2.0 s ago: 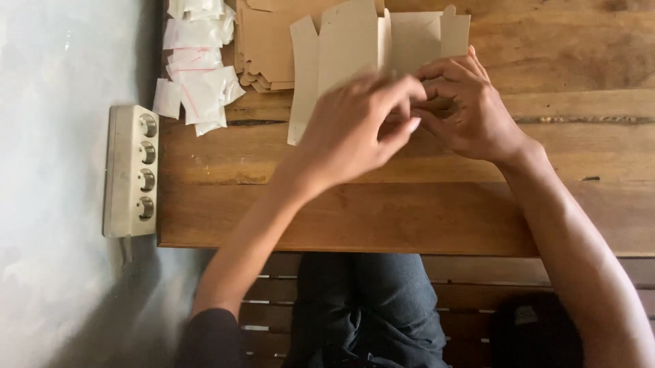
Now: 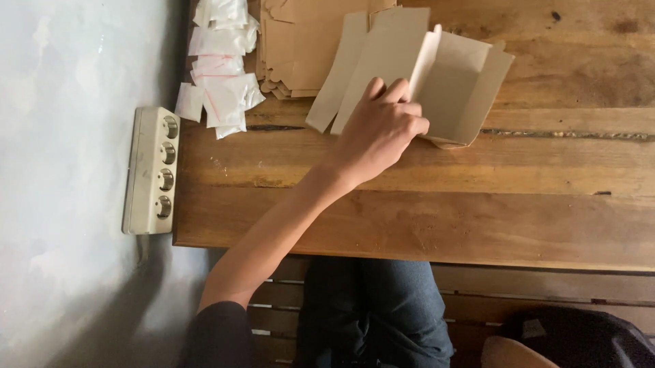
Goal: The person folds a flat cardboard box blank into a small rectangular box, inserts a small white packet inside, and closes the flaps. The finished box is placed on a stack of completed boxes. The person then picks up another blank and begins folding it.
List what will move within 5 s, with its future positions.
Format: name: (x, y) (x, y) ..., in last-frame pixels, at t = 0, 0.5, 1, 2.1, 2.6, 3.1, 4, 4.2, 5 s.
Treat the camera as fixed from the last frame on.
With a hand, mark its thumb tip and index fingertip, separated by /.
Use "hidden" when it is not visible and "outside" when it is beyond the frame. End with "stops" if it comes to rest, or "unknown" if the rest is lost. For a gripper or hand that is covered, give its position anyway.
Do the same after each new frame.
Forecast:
brown cardboard box: (425, 77) (481, 108) (475, 107) outside (386, 61) (385, 56) (389, 60) (389, 58) (389, 55)
left hand: (407, 127)/(412, 135) (415, 104)/(417, 93) (438, 189)/(455, 177) (336, 84)/(349, 90) (343, 138)/(346, 130) (344, 129)/(338, 122) (348, 115)/(338, 109) (354, 116)/(336, 113) (356, 120)/(338, 116)

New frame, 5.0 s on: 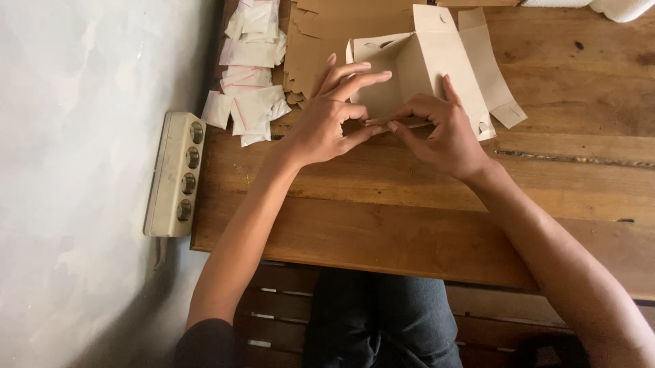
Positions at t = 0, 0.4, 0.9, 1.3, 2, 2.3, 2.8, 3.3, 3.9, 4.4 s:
brown cardboard box: (422, 74) (419, 77) (420, 78) (419, 76) (418, 75) (409, 62) (409, 61) (414, 71) (413, 70) (410, 67)
left hand: (385, 134)/(365, 129) (371, 52)/(368, 36) (368, 49)/(357, 48) (385, 44)/(380, 45) (369, 135)/(357, 126) (365, 114)/(356, 106) (389, 94)/(384, 96) (396, 109)/(393, 108) (399, 113)/(395, 111) (401, 114)/(398, 112)
right hand: (390, 126)/(393, 127) (385, 135)/(388, 130) (383, 136)/(385, 130) (382, 135)/(384, 130) (390, 124)/(388, 123) (428, 116)/(413, 87) (445, 81)/(441, 79) (412, 110)/(421, 107) (409, 112)/(421, 108) (415, 124)/(429, 87)

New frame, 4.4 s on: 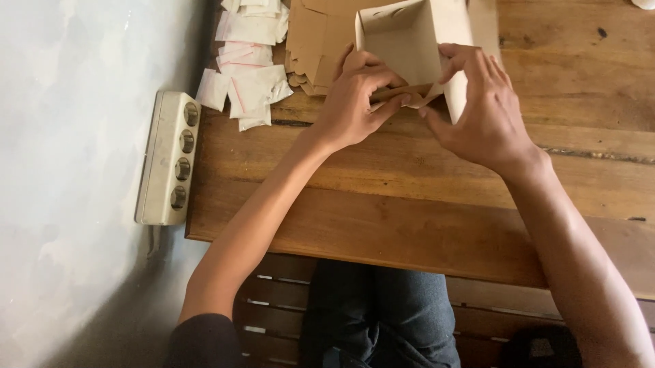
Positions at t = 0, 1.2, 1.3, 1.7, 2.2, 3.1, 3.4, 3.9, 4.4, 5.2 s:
brown cardboard box: (422, 49) (430, 58) (431, 57) (432, 61) (431, 61) (426, 55) (409, 82) (394, 69) (385, 64) (377, 72)
left hand: (410, 100)/(407, 98) (410, 115)/(405, 104) (411, 113)/(406, 103) (413, 114)/(405, 105) (409, 103)/(410, 96) (470, 157)/(473, 107) (440, 119)/(438, 101) (428, 101)/(430, 93) (425, 95)/(429, 86) (430, 100)/(431, 92)
right hand: (424, 111)/(441, 72) (419, 116)/(423, 105) (424, 127)/(422, 102) (425, 124)/(423, 107) (442, 98)/(458, 48) (509, 44)/(516, 31) (482, 69)/(476, 71) (476, 77)/(474, 66) (462, 84)/(464, 77) (451, 87)/(454, 81)

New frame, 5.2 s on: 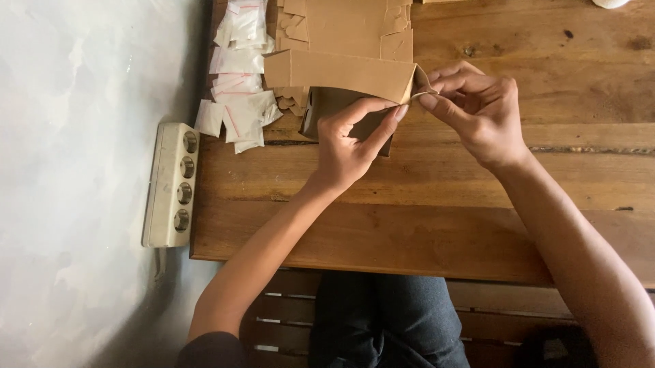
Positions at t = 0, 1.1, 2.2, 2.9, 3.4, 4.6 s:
brown cardboard box: (353, 92) (351, 94) (349, 92) (350, 87) (350, 84) (415, 80)
left hand: (401, 113)/(402, 106) (405, 114)/(405, 106) (401, 110)/(403, 101) (400, 110)/(395, 106) (400, 108)/(395, 103) (345, 81)/(321, 50)
right hand: (424, 100)/(426, 94) (422, 95)/(430, 89) (411, 103)/(419, 86) (406, 106)/(417, 85) (394, 113)/(416, 76) (475, 64)/(484, 40)

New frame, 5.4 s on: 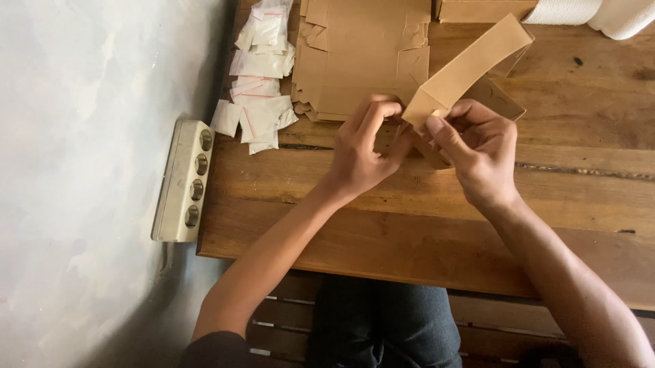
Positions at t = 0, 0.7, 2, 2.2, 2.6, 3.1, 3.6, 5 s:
right hand: (432, 119)/(434, 124) (432, 114)/(438, 114) (424, 120)/(434, 117) (423, 121)/(434, 118) (422, 119)/(433, 117) (420, 122)/(431, 122) (419, 123)/(430, 123) (433, 115)/(442, 113)

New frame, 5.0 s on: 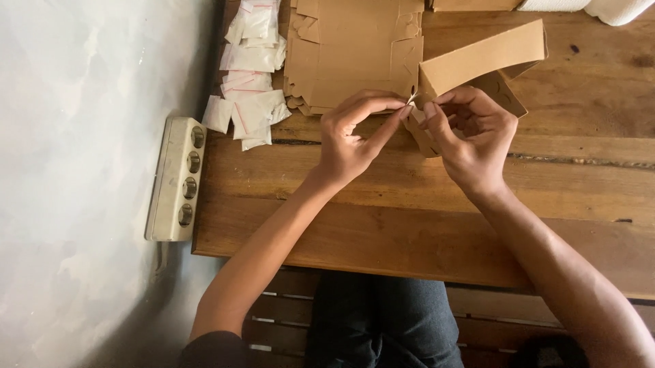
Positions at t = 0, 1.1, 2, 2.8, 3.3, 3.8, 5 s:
brown cardboard box: (476, 84) (479, 85) (404, 106) (383, 113) (425, 90) (392, 146) (388, 156)
left hand: (404, 112)/(407, 103) (406, 110)/(411, 102) (353, 75)/(354, 62) (339, 75)/(333, 69) (388, 103)/(365, 53) (305, 141)/(296, 108) (311, 93)/(299, 75)
right hand: (428, 106)/(437, 104) (421, 111)/(427, 111) (402, 164)/(385, 140) (419, 122)/(427, 88) (511, 45)/(499, 45) (452, 77)/(442, 92) (449, 85)/(441, 75)

